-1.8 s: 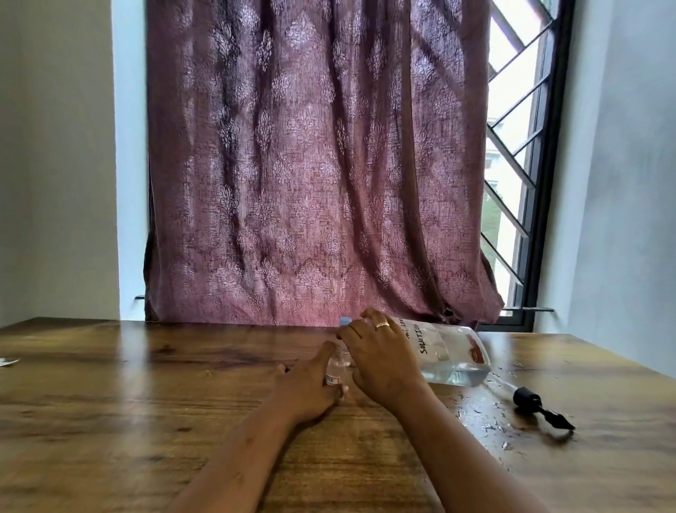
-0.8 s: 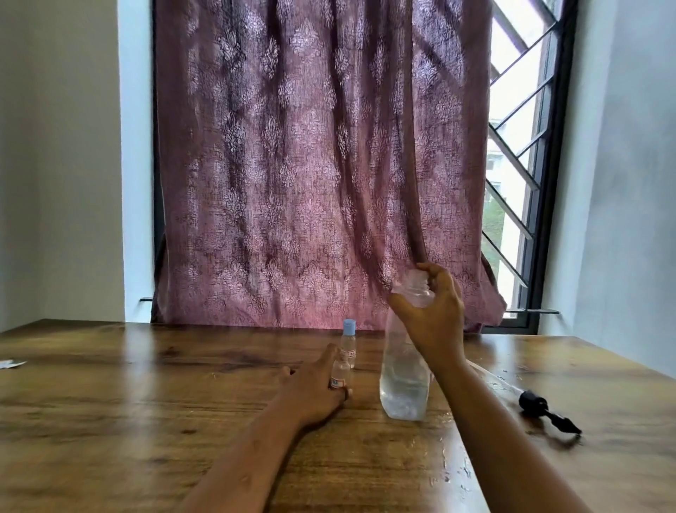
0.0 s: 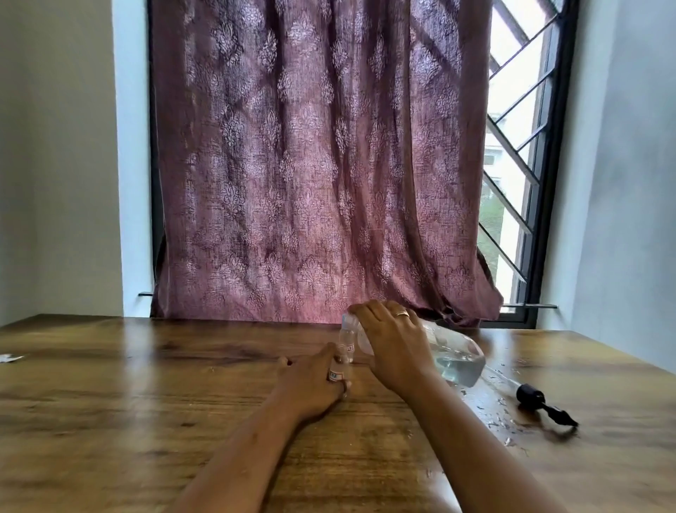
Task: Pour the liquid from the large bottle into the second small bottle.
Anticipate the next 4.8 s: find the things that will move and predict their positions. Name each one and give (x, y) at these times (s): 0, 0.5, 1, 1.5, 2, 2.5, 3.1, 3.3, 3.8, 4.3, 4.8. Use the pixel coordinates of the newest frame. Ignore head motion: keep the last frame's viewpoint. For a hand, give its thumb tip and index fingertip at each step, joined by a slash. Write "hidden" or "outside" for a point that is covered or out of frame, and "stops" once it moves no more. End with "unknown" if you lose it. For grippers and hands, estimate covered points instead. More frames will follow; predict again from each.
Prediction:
large clear sanitizer bottle: (428, 347) (421, 339) (421, 334) (420, 330) (420, 336) (420, 333) (421, 333) (421, 331) stops
left hand: (349, 377)/(343, 355) (344, 374)/(335, 353) (342, 372)/(333, 354) (342, 372)/(330, 341) (342, 374)/(334, 353) (343, 373)/(334, 358) (343, 375)/(336, 355) stops
right hand: (374, 342)/(351, 306) (369, 351)/(339, 318) (374, 348)/(340, 323) (374, 346)/(338, 322) (376, 352)/(340, 323) (374, 347)/(339, 322) (374, 347)/(340, 320) (373, 345)/(340, 318) stops

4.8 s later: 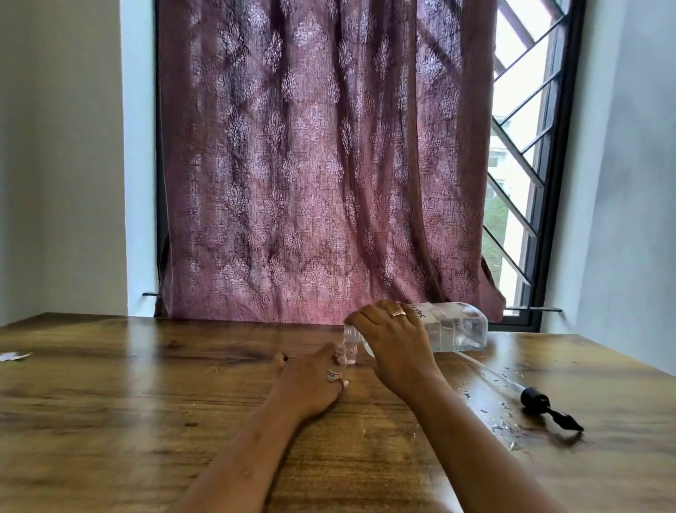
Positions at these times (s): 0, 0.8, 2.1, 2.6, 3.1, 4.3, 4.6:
right hand: (379, 345)/(347, 316) (377, 347)/(347, 318) (384, 345)/(349, 317) (380, 344)/(347, 317) (380, 344)/(348, 317) (381, 346)/(348, 315) (362, 341)/(352, 302)

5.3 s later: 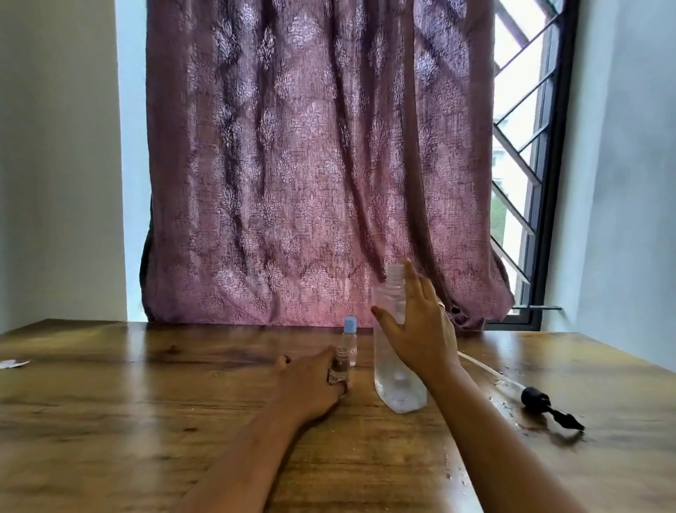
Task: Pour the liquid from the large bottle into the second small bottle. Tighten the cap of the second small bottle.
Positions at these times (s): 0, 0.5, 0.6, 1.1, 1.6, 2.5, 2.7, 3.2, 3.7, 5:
large clear sanitizer bottle: (398, 344) (412, 342) (413, 342) (419, 337) stops
small clear bottle: (339, 370) (336, 367) (334, 363) (290, 336) (286, 337) (343, 363) (342, 361) (343, 353) (334, 350) (338, 350)
small light blue cap: hidden hidden hidden (297, 380) (322, 384) (345, 338) (343, 338) (351, 327) (338, 326) (344, 327)
left hand: (349, 377)/(338, 349) (349, 370)/(338, 351) (347, 364)/(335, 350) (304, 334)/(284, 315) (301, 337)/(284, 332) (357, 364)/(352, 344) (355, 362)/(351, 340) (357, 357)/(359, 324) (343, 354)/(346, 349) (351, 351)/(341, 338)
right hand: (372, 306)/(408, 257) (395, 305)/(432, 258) (397, 304)/(415, 258) (320, 378)/(309, 353) (314, 389)/(309, 386) (348, 321)/(337, 324) (341, 326)/(333, 327) (346, 333)/(334, 316) (335, 337)/(322, 312) (334, 331)/(336, 314)

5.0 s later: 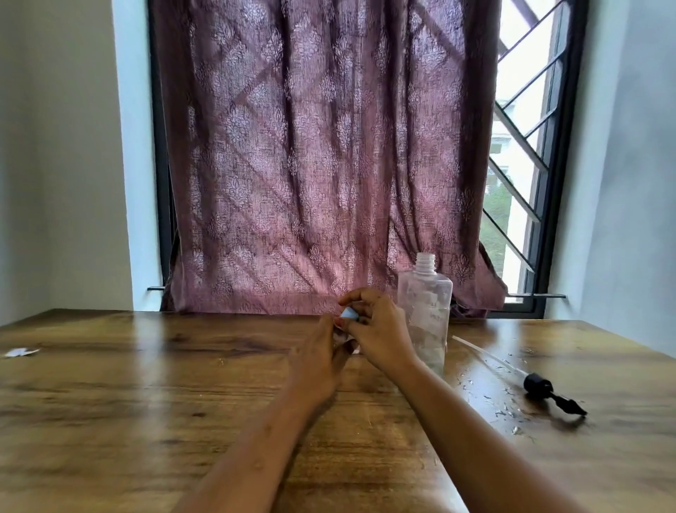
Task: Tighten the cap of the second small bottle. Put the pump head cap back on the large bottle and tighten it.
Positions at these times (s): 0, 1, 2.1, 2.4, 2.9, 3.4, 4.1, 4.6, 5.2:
large clear sanitizer bottle: (424, 324) (424, 324) (424, 324) (424, 324) (462, 327) (466, 327) (474, 327) (480, 328) (491, 333)
small clear bottle: (342, 338) (377, 348) (380, 341) stops
small light blue cap: (349, 315) hidden (380, 317) stops
black pump head with tube: (538, 386) (538, 386) (538, 386) (531, 392) (617, 252) (625, 140) (643, 136) (521, 236) (511, 238)
left hand: (355, 339)/(345, 326) (334, 353)/(333, 335) (389, 364)/(383, 340) (452, 364)/(419, 326) (502, 351)/(429, 300) (498, 357)/(430, 298) (507, 362)/(439, 299) (509, 365)/(442, 297) (519, 372)/(453, 295)
right hand: (338, 320)/(340, 303) (362, 324)/(369, 291) (534, 378)/(519, 371) (535, 397)/(513, 387) (596, 250)/(629, 235) (617, 115)/(657, 90) (626, 120)/(675, 82) (505, 241)/(522, 208) (519, 244)/(506, 219)

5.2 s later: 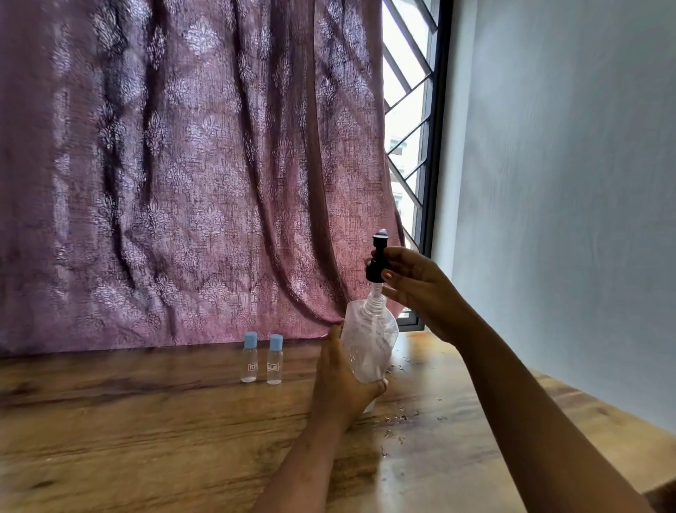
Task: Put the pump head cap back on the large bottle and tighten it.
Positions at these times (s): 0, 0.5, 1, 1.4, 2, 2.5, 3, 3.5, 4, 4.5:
large clear sanitizer bottle: (369, 350) (368, 352) (371, 359) (373, 361) (378, 364) (378, 364) (377, 360) (375, 360) (365, 354) (372, 358)
black pump head with tube: (377, 271) (378, 289) (379, 291) (377, 290) (382, 293) (384, 293) (388, 291) (384, 291) (371, 287) (376, 289)
left hand: (389, 382)/(339, 318) (392, 383)/(339, 320) (397, 388)/(356, 325) (401, 386)/(349, 323) (405, 388)/(351, 324) (406, 388)/(354, 323) (401, 386)/(355, 324) (401, 383)/(343, 322) (398, 374)/(334, 327) (342, 423)/(327, 352)
right hand: (382, 276)/(373, 255) (357, 293)/(366, 292) (354, 295)/(367, 287) (344, 295)/(367, 264) (383, 301)/(372, 278) (354, 294)/(371, 271) (355, 292)/(376, 275) (368, 295)/(367, 285) (355, 290)/(370, 269) (365, 352)/(399, 308)

